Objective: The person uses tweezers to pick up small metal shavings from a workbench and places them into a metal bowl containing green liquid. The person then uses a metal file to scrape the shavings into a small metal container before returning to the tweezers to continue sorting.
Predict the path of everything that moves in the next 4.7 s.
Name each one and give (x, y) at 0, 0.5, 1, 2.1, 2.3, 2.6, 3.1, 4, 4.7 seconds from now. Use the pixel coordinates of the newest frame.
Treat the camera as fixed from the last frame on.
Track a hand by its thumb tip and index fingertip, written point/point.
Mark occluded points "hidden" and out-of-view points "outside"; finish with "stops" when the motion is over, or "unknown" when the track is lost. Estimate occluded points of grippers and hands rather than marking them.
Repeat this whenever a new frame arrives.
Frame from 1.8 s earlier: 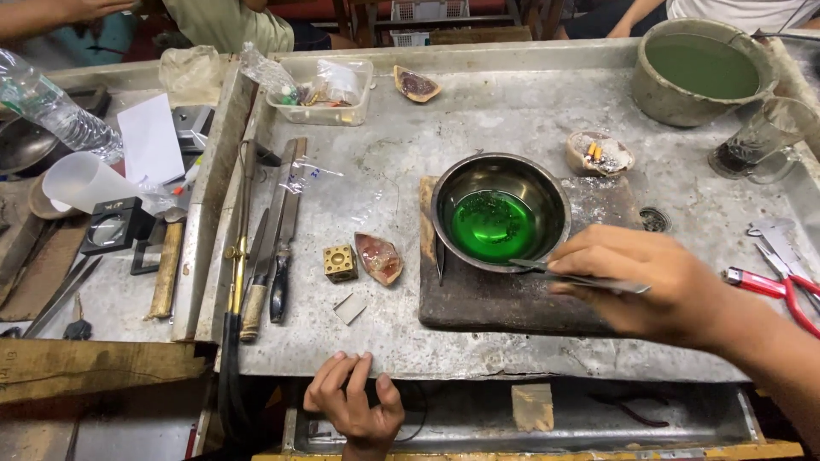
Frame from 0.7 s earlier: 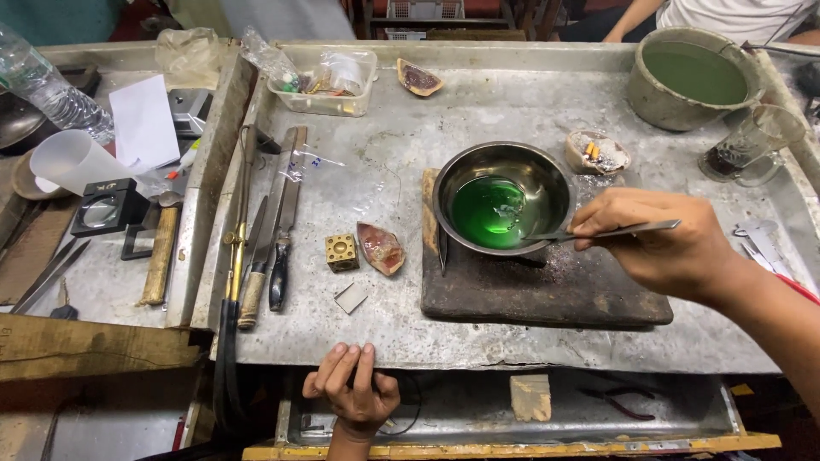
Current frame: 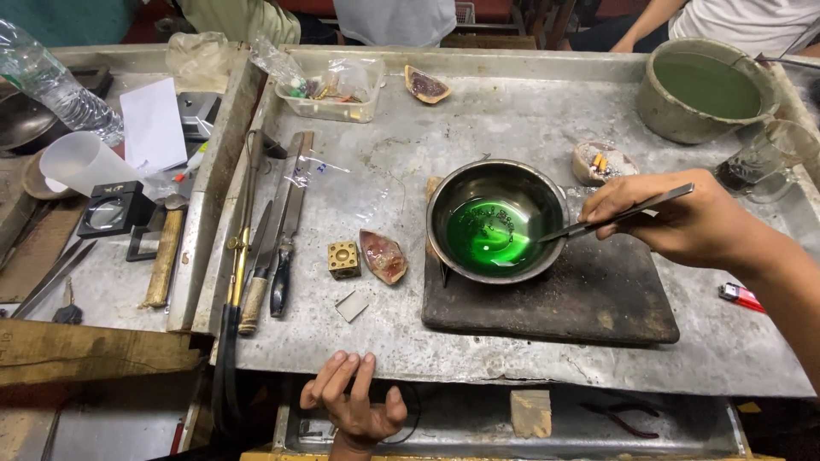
metal tweezers: (615, 215) (618, 223) (616, 221) (557, 241) (551, 230) (565, 236) (566, 233) (570, 258) (555, 236)
left hand: (391, 388)/(370, 359) (405, 340)/(400, 338) (432, 245)/(449, 259) (455, 272)/(461, 284) (456, 273)/(462, 283) (467, 274)/(468, 285) (473, 274)/(464, 284) (461, 289)/(459, 278) (450, 278)/(456, 278)
right hand: (598, 240)/(592, 224) (602, 244)/(597, 234) (604, 241)/(595, 231) (528, 249)/(525, 224) (529, 237)/(526, 214) (535, 246)/(532, 222) (547, 241)/(548, 219) (541, 262)/(540, 241) (531, 242)/(532, 221)

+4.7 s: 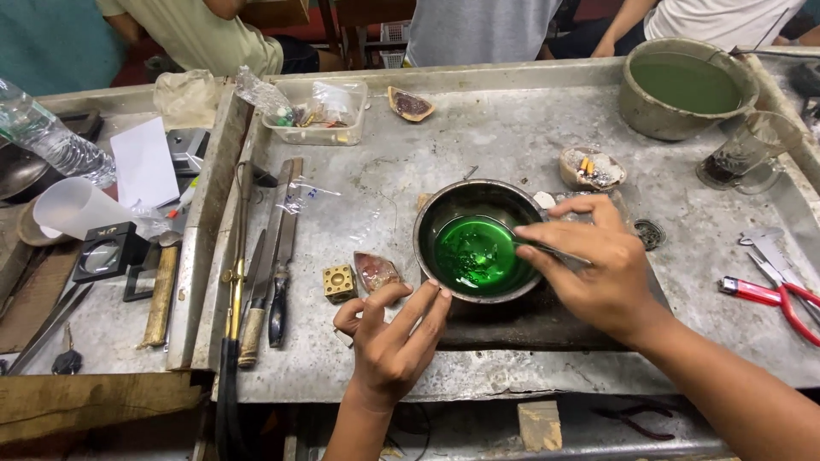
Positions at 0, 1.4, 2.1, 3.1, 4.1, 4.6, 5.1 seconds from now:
metal tweezers: (545, 248) (561, 303) (557, 286) (559, 283) (569, 281) (574, 282) (566, 283)
left hand: (442, 299)/(448, 299) (443, 301)/(433, 301) (423, 294)/(423, 293) (418, 285)/(418, 285) (476, 318)/(475, 326) (482, 320)/(468, 324) (439, 284)/(431, 275)
right hand: (521, 256)/(520, 235) (545, 319)/(521, 305) (528, 297)/(531, 296) (532, 291)/(531, 291) (542, 286)/(541, 288) (541, 284)/(543, 285) (533, 290)/(535, 289)

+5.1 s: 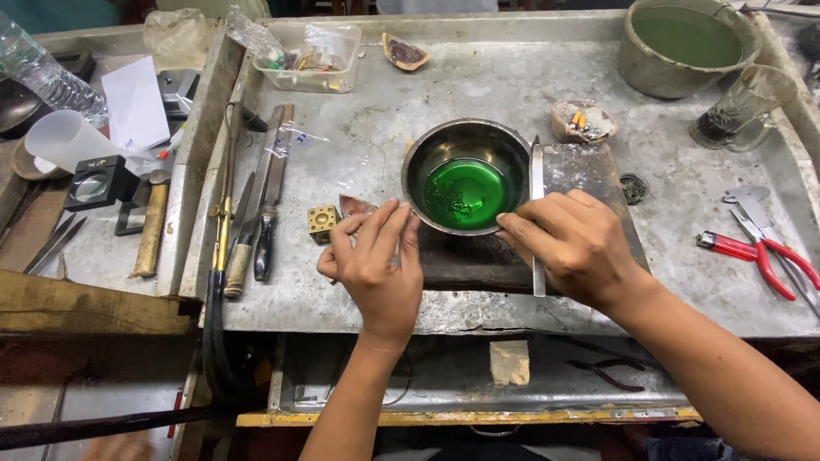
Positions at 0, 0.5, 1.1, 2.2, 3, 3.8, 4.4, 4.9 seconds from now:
metal tweezers: (538, 216) (540, 217) (549, 216) (509, 160) (503, 149) outside (792, 33) (685, 241)
left hand: (416, 217)/(409, 208) (421, 218)/(416, 210) (419, 225)/(416, 212) (459, 272)/(437, 229) (459, 273)/(439, 232) (450, 284)/(429, 251) (422, 284)/(413, 260) (369, 243)/(337, 209)
right hand: (507, 223)/(509, 223) (508, 222)/(509, 223) (516, 227)/(511, 207) (497, 165)/(497, 155) (496, 150)/(492, 146) (756, 1)/outside (799, 45)/(807, 29) (722, 269)/(695, 245)

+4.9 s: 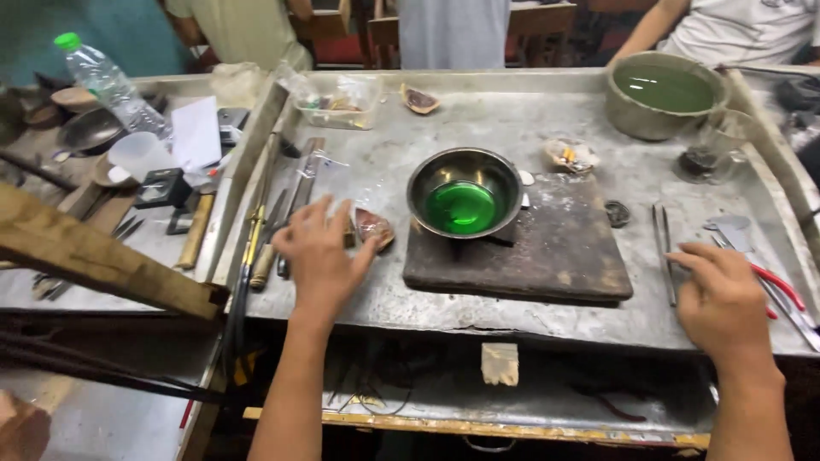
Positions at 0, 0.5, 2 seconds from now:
reddish glazed crucible shard: (373, 229) (371, 217) (360, 146)
left hand: (378, 239)/(353, 210) (360, 228)/(376, 208) (258, 247)/(248, 264)
right hand: (698, 280)/(671, 257) (707, 270)/(697, 262) (699, 268)/(701, 257)

